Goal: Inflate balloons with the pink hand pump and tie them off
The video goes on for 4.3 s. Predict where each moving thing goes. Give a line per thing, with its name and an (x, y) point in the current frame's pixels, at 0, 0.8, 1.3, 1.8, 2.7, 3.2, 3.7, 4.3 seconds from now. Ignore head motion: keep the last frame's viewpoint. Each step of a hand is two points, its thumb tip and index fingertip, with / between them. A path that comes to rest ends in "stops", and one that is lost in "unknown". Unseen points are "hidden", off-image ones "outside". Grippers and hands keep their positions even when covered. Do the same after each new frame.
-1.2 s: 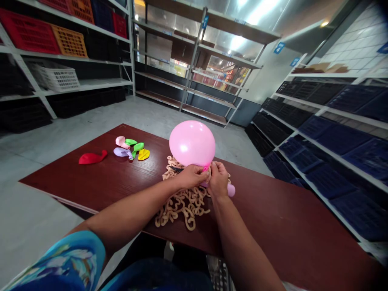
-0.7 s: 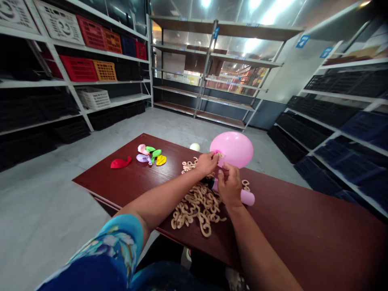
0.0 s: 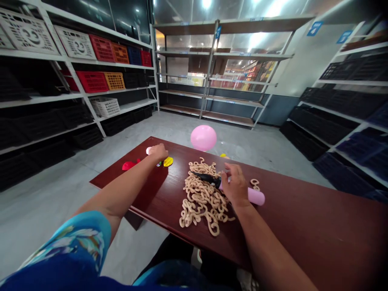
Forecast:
green balloon: (167, 149) (174, 139) (181, 149) (185, 150) (184, 150) (180, 151) (177, 153) (169, 157)
pink hand pump: (239, 191) (236, 190) (229, 186) (218, 174) (217, 174) (218, 170) (212, 172) (209, 173)
left hand: (168, 153)/(164, 153) (173, 138)/(174, 140) (186, 150)/(182, 149) (188, 150)/(185, 149) (191, 150)/(182, 150) unknown
right hand: (225, 173)/(224, 164) (221, 174)/(225, 172) (233, 197)/(234, 187) (222, 184)/(225, 175) (221, 183)/(225, 175) (222, 179)/(227, 170) (218, 182)/(221, 171) (223, 185)/(226, 179)

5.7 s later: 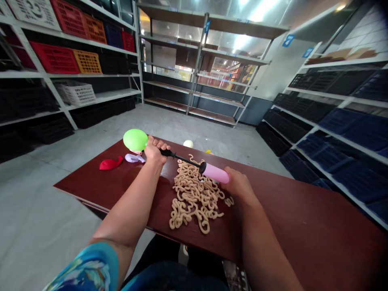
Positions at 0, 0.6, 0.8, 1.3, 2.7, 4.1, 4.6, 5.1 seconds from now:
green balloon: (135, 140) (143, 140) (129, 139) (152, 141) (131, 138) (139, 135) (133, 138) (130, 137)
pink hand pump: (212, 171) (200, 169) (211, 172) (202, 171) (212, 173) (202, 171) (210, 173) (206, 170)
left hand: (150, 134)/(153, 146) (161, 138)/(161, 150) (151, 135)/(152, 147) (172, 141)/(171, 155) (153, 135)/(154, 148) (166, 139)/(165, 150) (162, 140)/(160, 149) (161, 138)/(160, 149)
right hand: (223, 183)/(224, 176) (211, 180)/(214, 174) (219, 182)/(222, 176) (210, 182)/(213, 174) (219, 182)/(224, 177) (210, 182)/(214, 175) (219, 183)/(222, 177) (215, 181)/(218, 175)

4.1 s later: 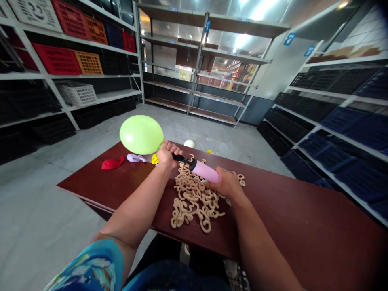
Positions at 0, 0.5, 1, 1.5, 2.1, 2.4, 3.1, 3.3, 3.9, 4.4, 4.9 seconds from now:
green balloon: (141, 135) (135, 138) (132, 137) (145, 142) (128, 141) (149, 142) (135, 140) (146, 142) (123, 137) (136, 132) (142, 136)
pink hand pump: (204, 171) (211, 172) (207, 169) (210, 167) (219, 168) (210, 167) (217, 169) (207, 168) (216, 169) (208, 167) (210, 169)
left hand: (168, 138)/(167, 150) (163, 139)/(162, 149) (162, 138)/(161, 149) (173, 143)/(172, 154) (162, 140)/(160, 150) (178, 145)/(176, 156) (166, 143)/(164, 152) (176, 145)/(174, 156) (159, 138)/(158, 148) (170, 139)/(170, 151) (173, 143)/(171, 153)
right hand: (212, 181)/(215, 175) (221, 182)/(223, 176) (216, 180)/(219, 175) (221, 173)/(222, 167) (229, 175)/(230, 167) (220, 174)/(221, 167) (226, 175)/(227, 168) (219, 175)/(220, 168) (224, 177)/(226, 171) (218, 175)/(220, 168) (220, 177)/(221, 169)

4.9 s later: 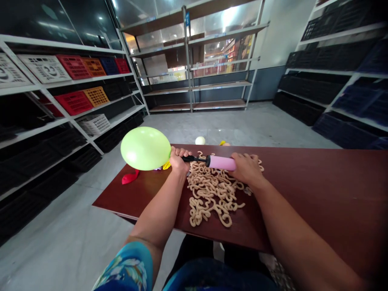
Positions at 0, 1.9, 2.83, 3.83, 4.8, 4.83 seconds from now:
green balloon: (145, 148) hidden (229, 110) (207, 119) (221, 132) (221, 132)
pink hand pump: (219, 162) hidden (220, 172) stops
tan tie band: hidden hidden hidden (224, 153) (217, 164) (217, 164)

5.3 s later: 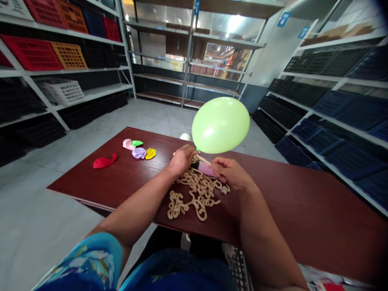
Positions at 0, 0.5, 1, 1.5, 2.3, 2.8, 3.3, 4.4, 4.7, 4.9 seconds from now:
green balloon: (221, 125) (225, 142) (210, 116) (237, 133) (208, 135) (201, 131) (200, 137) (195, 136) (200, 134) (203, 129)
tan tie band: (205, 161) (192, 146) (196, 152) (196, 155) (195, 156) (197, 156) (198, 158) stops
left hand: (198, 153)/(197, 156) (193, 148)/(191, 152) (198, 154)/(194, 157) (198, 155)/(193, 156) (194, 151)/(194, 158) (197, 155)/(196, 161) (197, 156)/(196, 164) stops
right hand: (211, 163)/(213, 168) (195, 137)/(184, 143) (200, 154)/(196, 152) (198, 155)/(195, 159) (199, 159)/(196, 157) (199, 158)/(199, 158) (200, 159)/(201, 159) stops

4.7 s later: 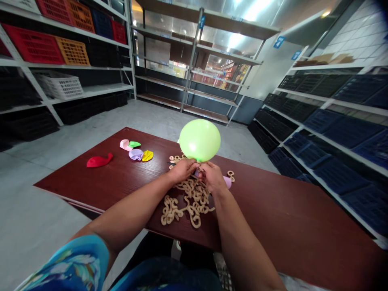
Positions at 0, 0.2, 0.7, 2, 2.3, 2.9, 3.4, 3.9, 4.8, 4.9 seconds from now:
green balloon: (199, 140) (203, 135) (199, 139) (190, 142) (191, 141) (200, 119) (202, 133) (205, 133) hidden hidden
lavender balloon: (136, 154) (136, 154) (136, 154) (136, 154) (136, 154) (136, 154) (136, 154) (139, 157) (185, 166) (187, 164)
tan tie band: (198, 165) (198, 164) (196, 164) (201, 169) (200, 165) (193, 146) hidden hidden hidden hidden
left hand: (198, 164)/(195, 170) (198, 164)/(195, 169) (196, 161)/(194, 169) (204, 171)/(198, 177) (201, 167)/(194, 174) (195, 147)/(193, 152) (198, 145)/(190, 146) (142, 151)/(144, 148) (187, 160)/(186, 163) (185, 159)/(185, 158)
right hand: (200, 166)/(200, 165) (199, 164)/(200, 165) (200, 162)/(198, 165) (206, 160)/(205, 161) (206, 160)/(205, 160) (202, 162)/(200, 161) (199, 164)/(197, 163) (200, 163)/(199, 163) (196, 165)/(194, 163) (201, 161)/(199, 161)

